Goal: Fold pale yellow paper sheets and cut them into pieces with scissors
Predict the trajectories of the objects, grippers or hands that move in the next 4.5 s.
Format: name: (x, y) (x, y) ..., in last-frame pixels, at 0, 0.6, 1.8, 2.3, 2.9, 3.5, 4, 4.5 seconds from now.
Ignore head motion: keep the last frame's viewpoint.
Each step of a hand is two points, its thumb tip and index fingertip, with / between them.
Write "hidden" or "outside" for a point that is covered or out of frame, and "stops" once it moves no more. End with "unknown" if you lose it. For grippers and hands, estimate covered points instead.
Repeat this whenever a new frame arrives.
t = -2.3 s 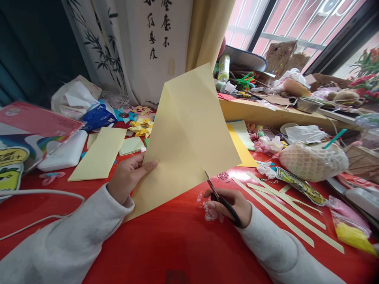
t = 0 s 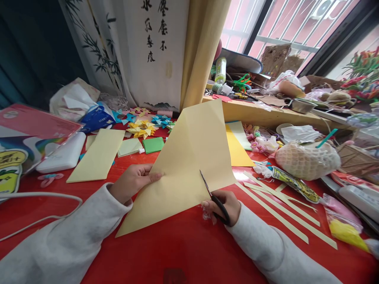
black-handled scissors: (214, 199) (213, 198) (213, 198) (214, 197) (214, 197) (207, 211) stops
large folded pale yellow paper sheet: (175, 178) (175, 183) (177, 190) (178, 192) (179, 195) (174, 226) (173, 227) (171, 228)
left hand: (163, 174)/(167, 171) (166, 178)/(169, 177) (169, 183)/(173, 182) (170, 186)/(172, 188) (173, 189)/(175, 190) (180, 185)/(183, 183) stops
right hand: (198, 205)/(212, 208) (202, 200)/(212, 209) (201, 200)/(209, 207) (200, 201)/(215, 207) (201, 198)/(210, 206) (193, 222)/(199, 222) (192, 220)/(197, 222) (189, 220)/(198, 223)

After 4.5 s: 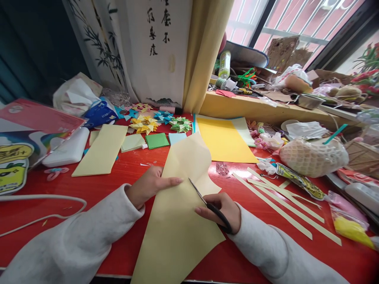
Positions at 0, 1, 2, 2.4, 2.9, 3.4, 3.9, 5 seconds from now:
black-handled scissors: (208, 205) (205, 204) (203, 203) (203, 204) (201, 206) stops
large folded pale yellow paper sheet: (175, 221) (177, 232) (182, 244) (182, 248) (179, 254) (179, 253) (181, 250) (184, 251)
left hand: (184, 181)/(185, 180) (187, 190)/(188, 190) (191, 200)/(196, 199) (194, 205)/(198, 203) (195, 213)/(199, 211) (195, 214)/(199, 214) (186, 185)/(191, 194) (188, 193)/(186, 206)
right hand: (193, 213)/(202, 217) (190, 214)/(195, 215) (189, 210)/(197, 214) (187, 215)/(205, 214) (187, 216)/(200, 213) (187, 214)/(192, 213) (187, 213)/(192, 214) (186, 213)/(188, 211)

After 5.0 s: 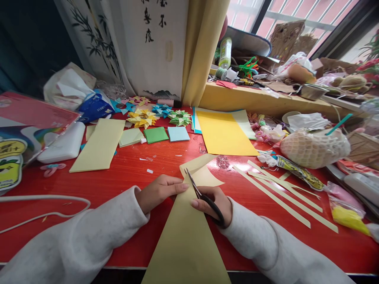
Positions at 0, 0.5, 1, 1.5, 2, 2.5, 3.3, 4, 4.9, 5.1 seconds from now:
black-handled scissors: (201, 197) (208, 193) (247, 191) (258, 185) (268, 190) stops
large folded pale yellow paper sheet: (186, 243) (187, 244) (173, 251) (186, 244) (190, 234) (226, 238) (261, 224) (231, 252) (199, 234) (205, 228)
pale yellow rectangular paper offcut: hidden (193, 170) (193, 170) (193, 170) (193, 170) (190, 163) (132, 192) (137, 197) (132, 183) (141, 188)
left hand: (189, 186)/(187, 199) (186, 180)/(182, 193) (176, 183)/(179, 176) (171, 165)/(172, 167) (164, 155)/(162, 160) (177, 173)/(182, 159) (152, 240)/(158, 208) outside/(200, 246) (154, 225)/(153, 199) (141, 221)/(146, 197)
right hand: (187, 206)/(189, 204) (200, 199)/(197, 199) (249, 200)/(249, 178) (259, 197)/(254, 189) (222, 214)/(221, 221) (244, 204)/(250, 217) (292, 217)/(272, 218) (268, 254)/(277, 269) (258, 255)/(252, 259) (267, 253)/(253, 218)

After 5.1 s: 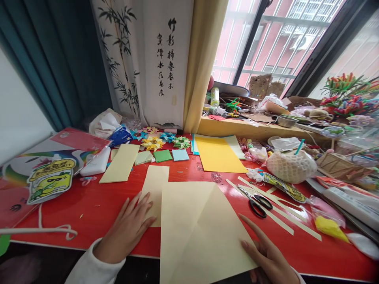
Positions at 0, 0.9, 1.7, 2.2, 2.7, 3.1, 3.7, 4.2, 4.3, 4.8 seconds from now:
large folded pale yellow paper sheet: (200, 227) (193, 215) (193, 206) (194, 205) (187, 179) (189, 179) stops
left hand: (151, 219)/(155, 201) (162, 233)/(167, 229) (169, 199)/(160, 204) (173, 198)/(168, 192) (170, 168)/(167, 167) (169, 167)/(167, 166) (169, 167)/(167, 169) stops
right hand: (242, 237)/(238, 220) (230, 242)/(224, 238) (217, 205)/(221, 207) (214, 203)/(218, 191) (212, 176)/(208, 176) (215, 175)/(211, 174) (219, 174)/(216, 172) (220, 173)/(217, 175) stops

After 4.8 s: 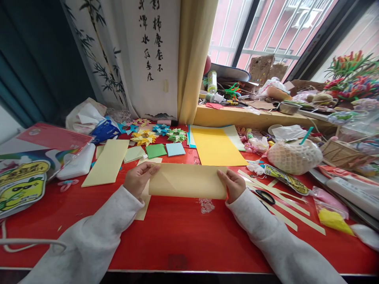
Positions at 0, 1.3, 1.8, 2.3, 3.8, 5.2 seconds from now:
large folded pale yellow paper sheet: (188, 181) (188, 181) (188, 181) (188, 188) (189, 191) (186, 192)
left hand: (159, 166)/(159, 168) (160, 166)/(158, 170) (159, 166)/(158, 168) (160, 173)/(157, 179) (172, 199)/(173, 182) (197, 221)/(198, 206)
right hand: (220, 171)/(217, 172) (221, 170)/(217, 171) (221, 170)/(217, 172) (214, 175)/(212, 179) (211, 183)/(207, 170) (229, 223)/(219, 205)

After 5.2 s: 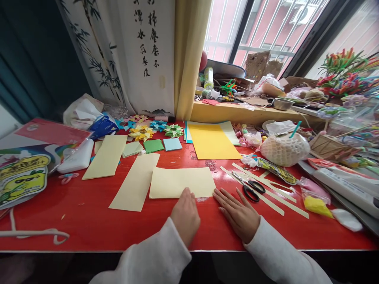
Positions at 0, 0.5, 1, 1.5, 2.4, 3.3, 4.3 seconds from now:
large folded pale yellow paper sheet: (182, 183) (183, 184) (188, 185) (188, 184) (188, 184) (188, 187) (188, 189)
left hand: (192, 208)/(194, 195) (151, 218)/(158, 201) (153, 218)/(153, 201) (158, 204)/(156, 197) (160, 196)/(156, 188) (161, 202)/(157, 208) (153, 207)/(153, 199)

